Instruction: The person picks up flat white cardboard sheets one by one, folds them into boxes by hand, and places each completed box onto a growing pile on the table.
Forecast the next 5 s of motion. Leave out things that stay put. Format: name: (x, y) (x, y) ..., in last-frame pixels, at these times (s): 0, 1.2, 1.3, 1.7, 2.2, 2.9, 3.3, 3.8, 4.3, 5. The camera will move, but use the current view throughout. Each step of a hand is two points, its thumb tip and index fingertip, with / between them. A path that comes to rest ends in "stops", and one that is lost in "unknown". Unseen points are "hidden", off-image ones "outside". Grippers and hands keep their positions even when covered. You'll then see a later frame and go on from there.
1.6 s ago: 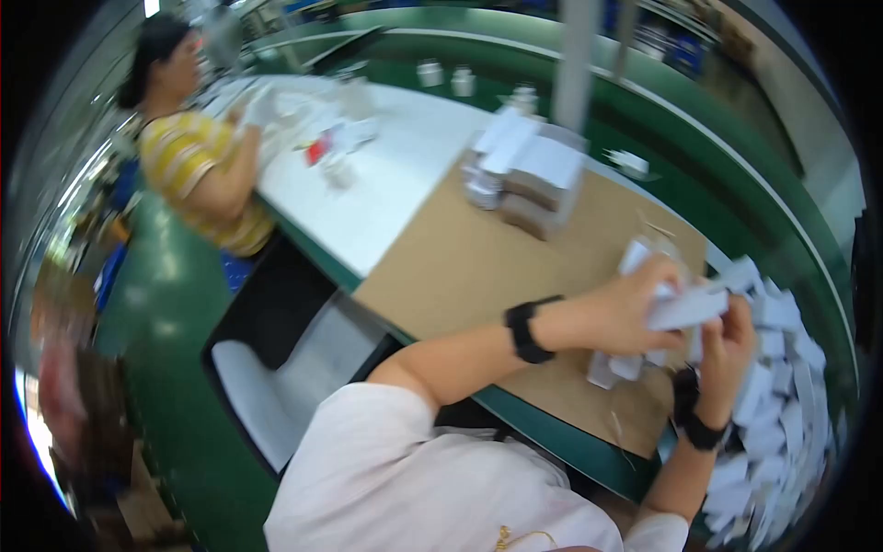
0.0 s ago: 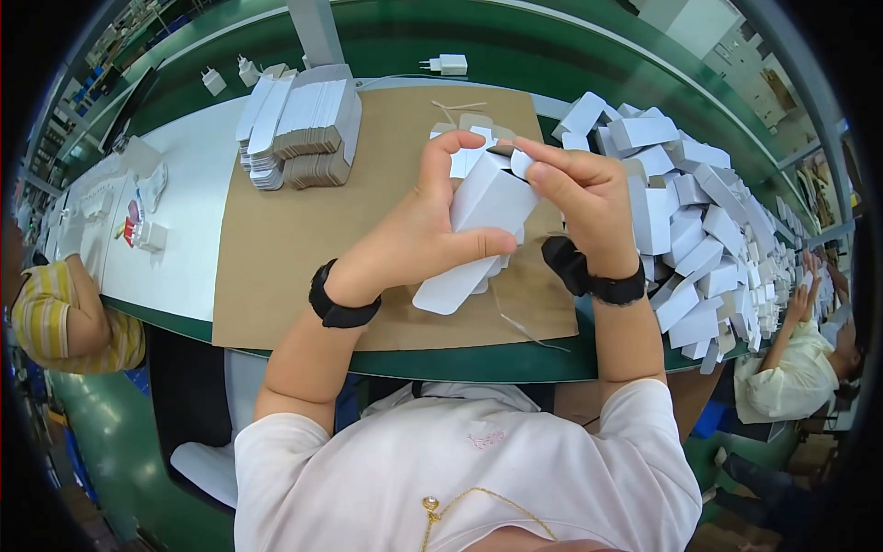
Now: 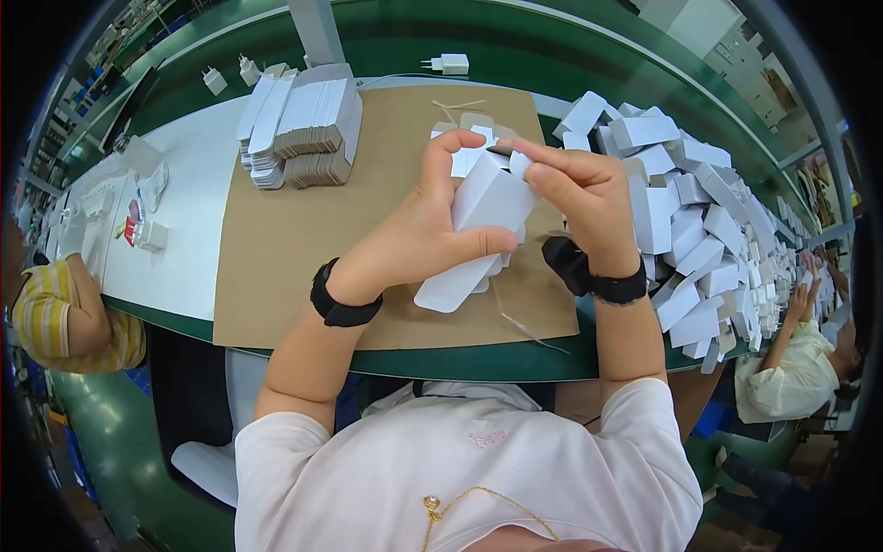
white cardboard box: hidden (508, 178) (507, 179) (497, 220) (493, 224) (649, 166) hidden hidden hidden hidden
white cardboard box: hidden hidden (435, 127) (435, 127) (435, 127) (435, 127) (460, 123) (446, 104) (525, 153) (524, 191)
white cardboard box: hidden hidden hidden hidden hidden hidden hidden (447, 134) (428, 118) (428, 118)
left hand: (515, 242)/(473, 143) (506, 207)/(496, 139) (524, 227)/(500, 138) (523, 214)/(497, 140) (521, 229)/(485, 142) (500, 129)/(468, 59) (462, 137)/(438, 81) (451, 104)/(422, 89) (508, 175)/(485, 150) (547, 170)/(514, 116)
right hand: (533, 178)/(513, 155) (522, 170)/(534, 155) (522, 180)/(544, 173) (540, 171)/(524, 164) (548, 170)/(530, 143) (694, 163)/(711, 121) (689, 162)/(694, 145) (618, 145)/(620, 116) (535, 152)/(542, 140) (561, 161)/(560, 125)

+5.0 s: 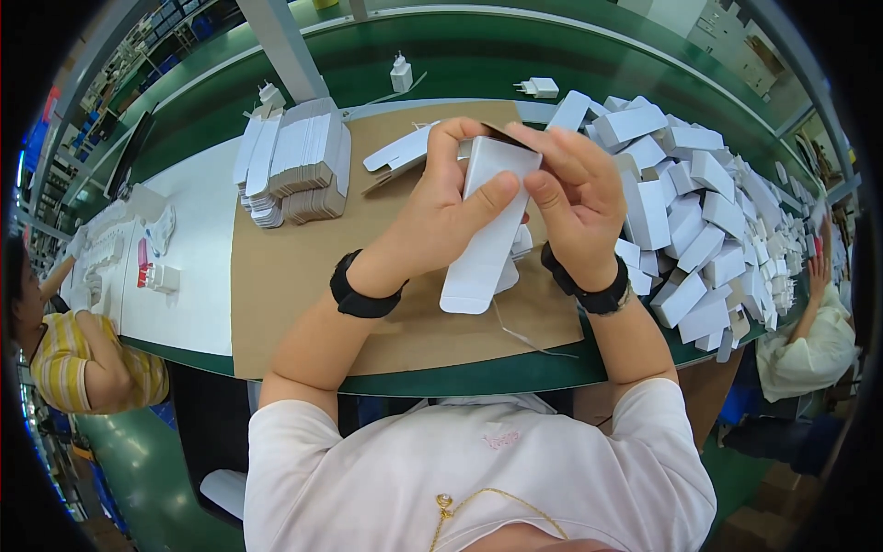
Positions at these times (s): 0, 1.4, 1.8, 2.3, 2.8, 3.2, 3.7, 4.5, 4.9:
white cardboard box: (403, 150) (428, 138) (514, 154) (506, 157) (496, 214) (491, 217) (487, 209) hidden hidden
white cardboard box: hidden hidden (401, 151) (401, 151) (401, 151) (401, 151) (401, 151) (420, 118) (516, 147)
left hand: (521, 187)/(487, 135) (412, 150)/(402, 143) (518, 186)/(507, 157) (500, 182)/(471, 176) (523, 193)/(496, 119) (517, 188)/(495, 123) (523, 202)/(483, 118) (403, 137)/(387, 125) (517, 182)/(503, 168)
right hand: (533, 176)/(530, 139) (645, 130)/(645, 110) (549, 145)/(570, 88) (512, 167)/(530, 126) (538, 164)/(536, 136) (557, 175)/(544, 145) (545, 177)/(526, 148) (677, 132)/(683, 113) (520, 168)/(527, 114)

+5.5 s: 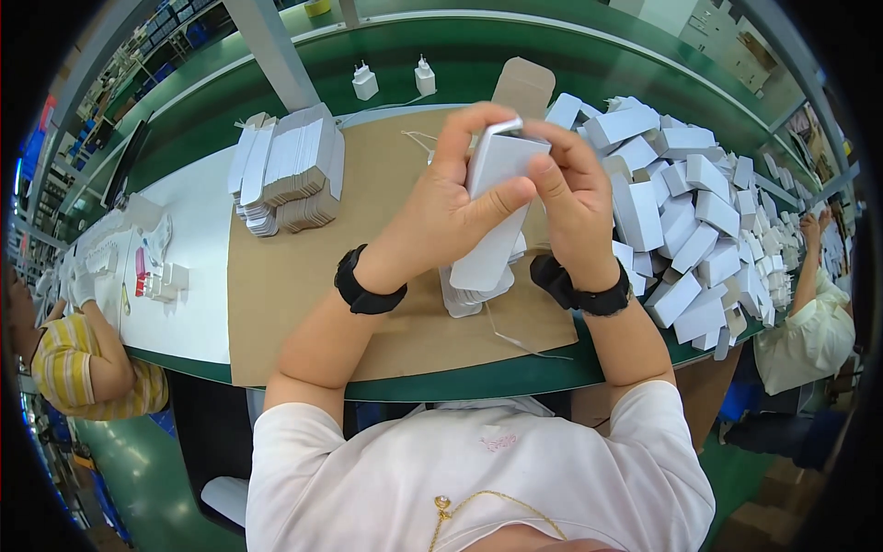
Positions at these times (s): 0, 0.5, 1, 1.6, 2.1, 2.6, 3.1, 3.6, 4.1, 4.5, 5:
white cardboard box: (497, 207) (488, 206) (478, 195) (476, 190) (496, 172) (490, 188) hidden hidden hidden hidden hidden
white cardboard box: hidden hidden hidden hidden hidden hidden (461, 201) (477, 197) (506, 202) (495, 214) (490, 205)
left hand: (534, 194)/(498, 108) (524, 194)/(485, 127) (533, 201)/(476, 117) (520, 213)/(464, 111) (515, 207)/(474, 113) (527, 213)/(472, 114) (448, 191)/(411, 162) (468, 186)/(458, 144) (539, 206)/(487, 106) (521, 185)/(501, 136) (523, 224)/(488, 130)
right hand: (539, 159)/(524, 137) (548, 159)/(527, 136) (543, 162)/(520, 141) (549, 170)/(544, 97) (548, 167)/(550, 136) (535, 188)/(537, 144) (751, 136)/(766, 115) (501, 176)/(504, 131) (560, 149)/(563, 139) (534, 169)/(529, 153) (544, 164)/(530, 137)

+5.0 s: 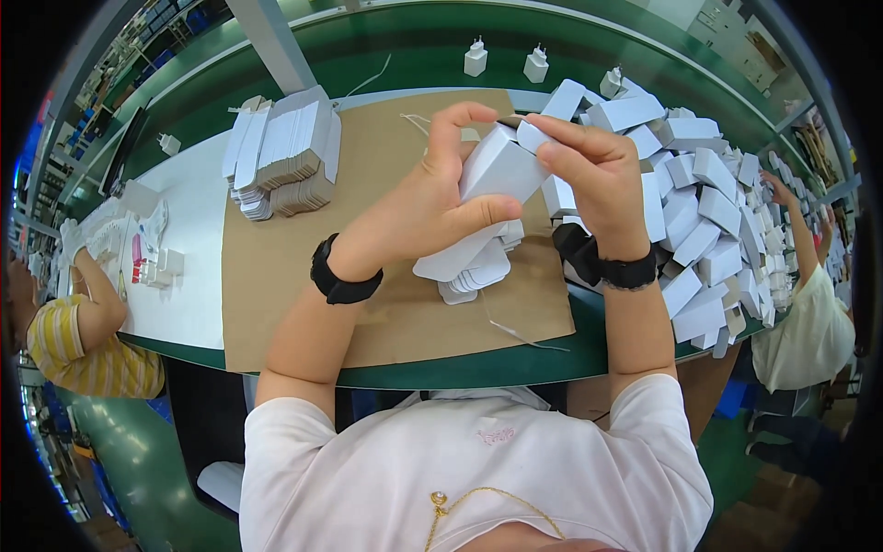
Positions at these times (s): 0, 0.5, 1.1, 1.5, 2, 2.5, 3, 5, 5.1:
white cardboard box: (486, 190) (508, 176) hidden hidden hidden hidden hidden hidden hidden
white cardboard box: hidden hidden (428, 202) (491, 186) (500, 191) (495, 196) (487, 188) hidden hidden
left hand: (519, 210)/(485, 113) (472, 152)/(443, 96) (433, 195)/(401, 155) (502, 167)/(482, 133) (524, 164)/(484, 93) (525, 174)/(482, 117) (535, 210)/(483, 107) (541, 226)/(491, 112) (540, 221)/(488, 104)
right hand: (543, 149)/(529, 121) (545, 161)/(539, 114) (587, 125)/(589, 103) (512, 160)/(516, 119) (527, 144)/(526, 111) (553, 148)/(532, 133) (545, 158)/(522, 128) (518, 189)/(522, 161) (518, 194)/(521, 167)

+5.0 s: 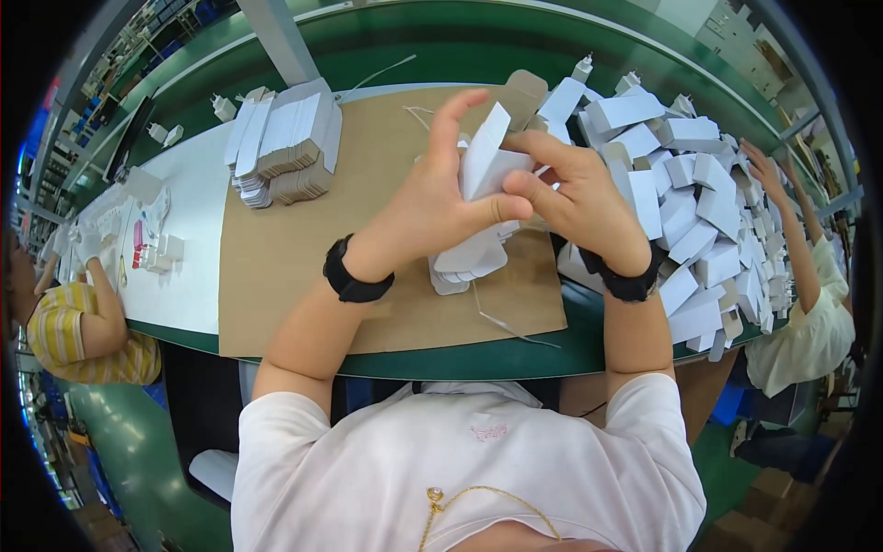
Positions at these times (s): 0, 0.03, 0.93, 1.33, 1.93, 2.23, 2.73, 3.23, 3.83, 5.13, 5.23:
white cardboard box: (488, 177) (487, 177) (475, 196) (475, 190) hidden hidden hidden hidden hidden hidden hidden
white cardboard box: hidden hidden hidden hidden (466, 194) (483, 205) (498, 186) (489, 202) (476, 195) (521, 150) (698, 117)
left hand: (530, 214)/(485, 103) (529, 209)/(482, 95) (511, 209)/(482, 111) (491, 155)/(445, 90) (449, 160)/(428, 144) (487, 158)/(467, 127) (512, 186)/(450, 77) (496, 157)/(461, 102) (514, 181)/(471, 108) (475, 160)/(430, 95) (435, 138)/(391, 92)
right hand: (509, 177)/(515, 151) (509, 182)/(513, 157) (530, 151)/(514, 121) (538, 154)/(534, 105) (493, 170)/(492, 120) (498, 163)/(504, 139) (520, 159)/(528, 134) (543, 154)/(535, 118) (532, 158)/(515, 126) (591, 131)/(593, 85) (694, 116)/(708, 85)

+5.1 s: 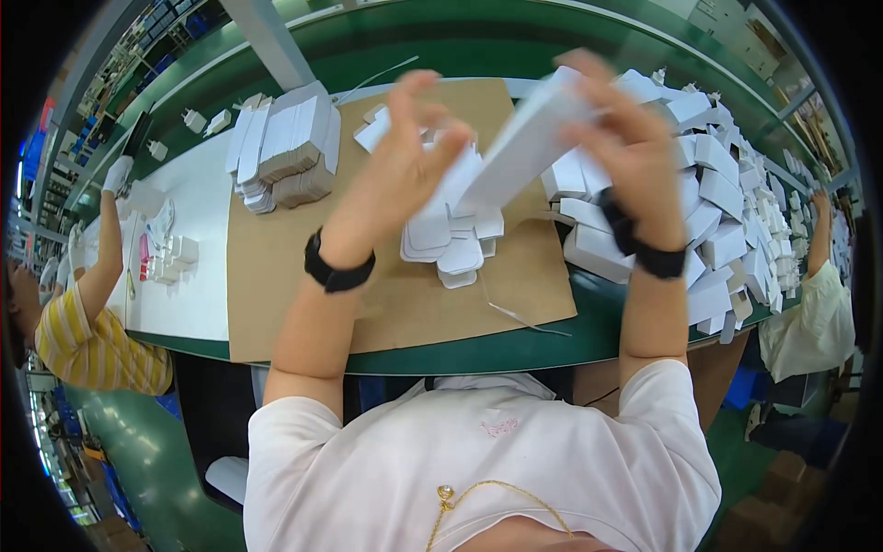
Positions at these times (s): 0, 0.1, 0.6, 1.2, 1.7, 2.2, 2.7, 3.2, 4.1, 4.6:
white cardboard box: (527, 141) (703, 102) hidden hidden hidden hidden hidden hidden hidden hidden
white cardboard box: (379, 131) (379, 131) (389, 127) (505, 127) (492, 167) (477, 186) (471, 193) (720, 109) hidden hidden
white cardboard box: hidden hidden hidden hidden hidden hidden hidden (446, 189) (461, 202) (493, 163)
left hand: (481, 153)/(432, 89) (440, 132)/(393, 87) (414, 139)/(370, 126) (474, 164)/(472, 108) (545, 182)/(484, 79) (514, 136)/(488, 110) (533, 203)/(480, 105) (442, 144)/(399, 138) (472, 133)/(442, 140) (526, 161)/(463, 63)
right hand: (596, 120)/(597, 73) (699, 102)/(711, 71) (581, 117)/(576, 93) (528, 126)/(542, 59) (533, 138)/(540, 133) (543, 132)/(518, 117) (532, 151)/(511, 126) (705, 93)/(721, 70) (479, 163)/(482, 123) (523, 141)/(535, 107)

